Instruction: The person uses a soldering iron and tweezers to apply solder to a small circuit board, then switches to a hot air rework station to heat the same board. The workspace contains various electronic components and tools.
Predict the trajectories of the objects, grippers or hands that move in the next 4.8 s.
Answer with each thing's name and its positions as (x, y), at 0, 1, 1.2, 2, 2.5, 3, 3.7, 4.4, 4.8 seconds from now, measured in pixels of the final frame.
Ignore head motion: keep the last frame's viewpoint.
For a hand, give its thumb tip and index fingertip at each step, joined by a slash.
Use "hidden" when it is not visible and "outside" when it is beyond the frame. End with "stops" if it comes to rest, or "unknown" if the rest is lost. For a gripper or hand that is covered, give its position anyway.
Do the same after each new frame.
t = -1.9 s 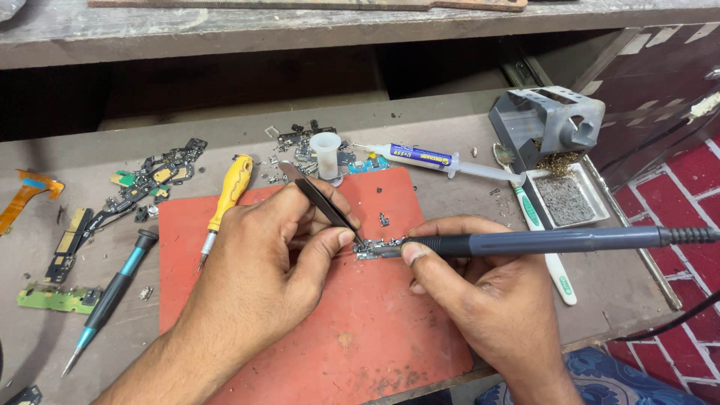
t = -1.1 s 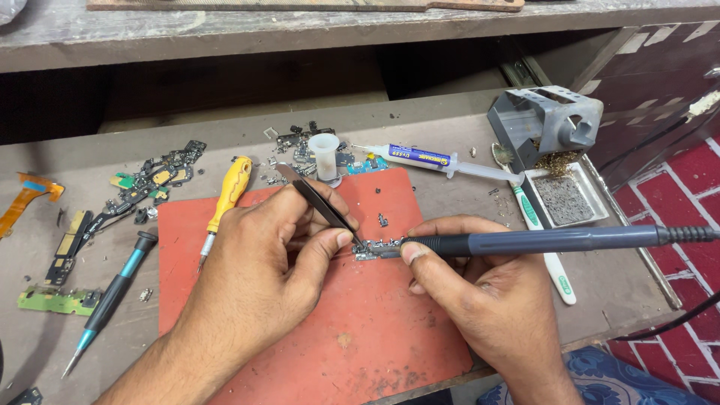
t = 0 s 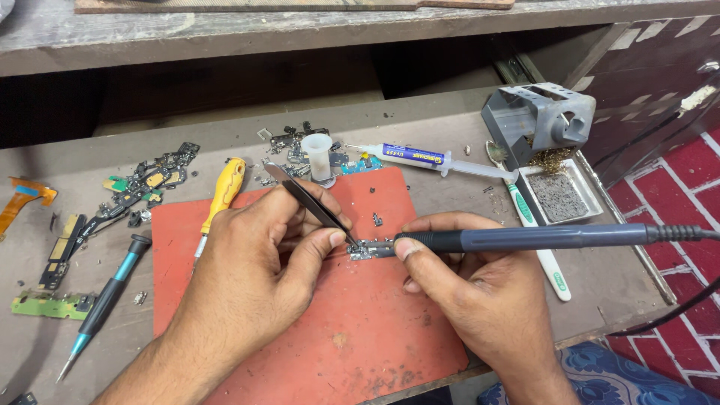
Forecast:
blue-gray soldering iron: (526, 239) (523, 238) (524, 239) (511, 239) (521, 240) stops
dark straight tweezers: (312, 204) (311, 204) (311, 204) (304, 205) (321, 208) (314, 201) (317, 207) (325, 217) (324, 233)
left hand: (328, 236)/(327, 226) (328, 237)/(329, 226) (326, 236)/(329, 226) (324, 235)/(328, 220) (331, 234)/(335, 223) (330, 232)/(334, 220) (332, 236)/(336, 227) (338, 244)/(337, 237) (342, 250)/(346, 235)

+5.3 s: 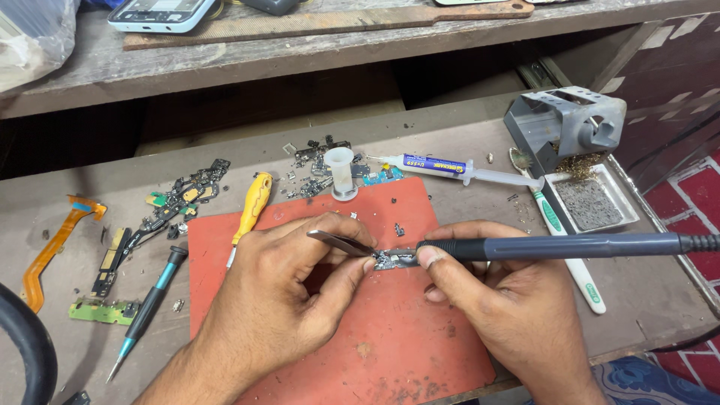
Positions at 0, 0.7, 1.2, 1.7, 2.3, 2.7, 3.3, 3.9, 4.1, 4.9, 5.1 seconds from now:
blue-gray soldering iron: (546, 247) (540, 274) (542, 289) (542, 285) (541, 283) (539, 285) (538, 280) (540, 289) stops
right hand: (430, 255)/(428, 242) (420, 261)/(423, 253) (423, 274)/(424, 252) stops

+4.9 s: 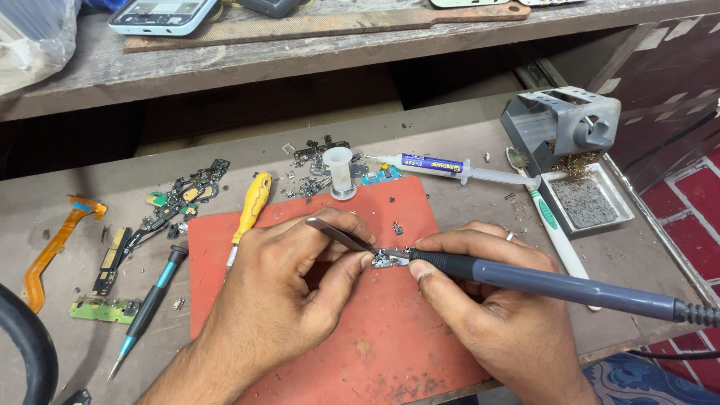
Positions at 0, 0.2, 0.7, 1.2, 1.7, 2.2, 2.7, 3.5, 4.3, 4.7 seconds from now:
blue-gray soldering iron: (537, 283) (537, 283) (537, 282) (540, 276) (565, 273) (636, 253) outside (686, 121) (676, 149) (676, 149)
dark straight tweezers: (341, 235) (338, 234) (334, 229) (336, 230) (341, 209) (413, 200) hidden hidden (346, 217) (346, 217)
left hand: (356, 258)/(359, 252) (355, 254)/(355, 251) (357, 254)/(356, 249) (356, 255)/(354, 251) (354, 239)/(356, 207) (374, 223)/(380, 207) (508, 159)/(516, 122) (562, 100)/(567, 89) (580, 113)/(585, 103) (543, 121)/(551, 104)
right hand: (422, 272)/(420, 251) (421, 271)/(420, 252) (420, 270)/(419, 250) (425, 270)/(425, 251) (456, 254)/(446, 230) (527, 219)/(535, 207) (658, 197)/(652, 178) (650, 104)/(648, 122) (601, 175)/(595, 210) (606, 113)/(567, 121)

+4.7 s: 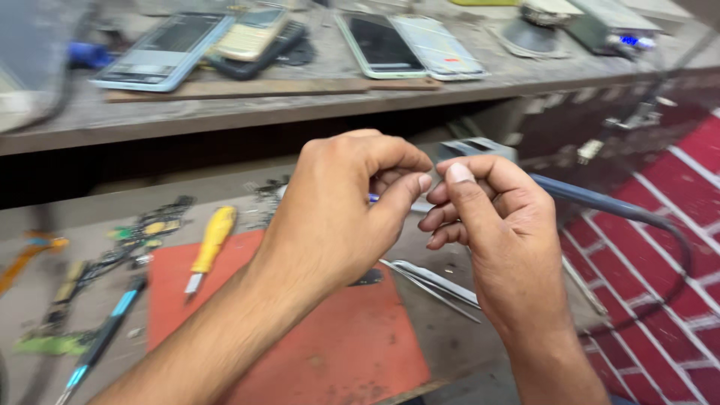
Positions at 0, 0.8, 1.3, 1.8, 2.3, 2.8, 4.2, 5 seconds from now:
right hand: (457, 172)/(439, 177) outside outside outside outside outside unknown

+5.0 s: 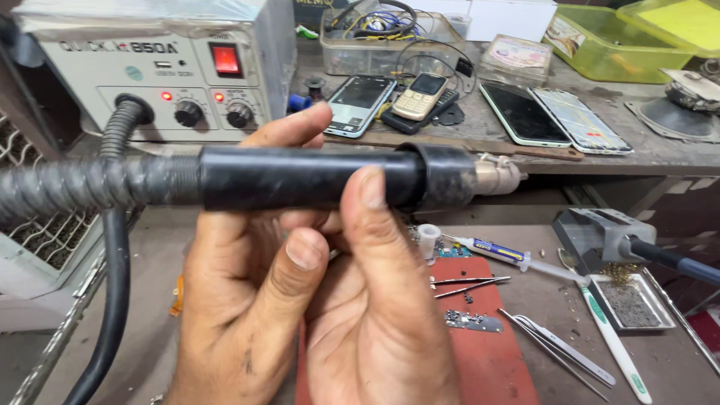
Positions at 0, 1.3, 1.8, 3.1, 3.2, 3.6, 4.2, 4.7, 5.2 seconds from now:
dark straight tweezers: (470, 285) (470, 285) (435, 298) (531, 295) (524, 292) (525, 269) (522, 313) (516, 324) (514, 327)
black hot air handpiece with hose: (354, 178) (421, 206) (418, 231) (406, 230) (406, 229) (408, 231) (403, 235) (396, 232) (380, 239)
left hand: (311, 236)/(295, 137) (435, 212)/(431, 181) (431, 234)/(425, 208) (421, 235)/(415, 207) (423, 236)/(416, 209) (423, 239)/(415, 207) (424, 258)/(416, 206) (415, 248)/(406, 203) (392, 247)/(389, 216)
right hand: (380, 178)/(318, 164) (450, 258)/(448, 246) (445, 307)/(443, 293) (517, 299)/(517, 285) (506, 297)/(506, 283) (511, 282)/(520, 283) (507, 323)/(512, 303) (498, 332)/(506, 315) (496, 334)/(504, 321)

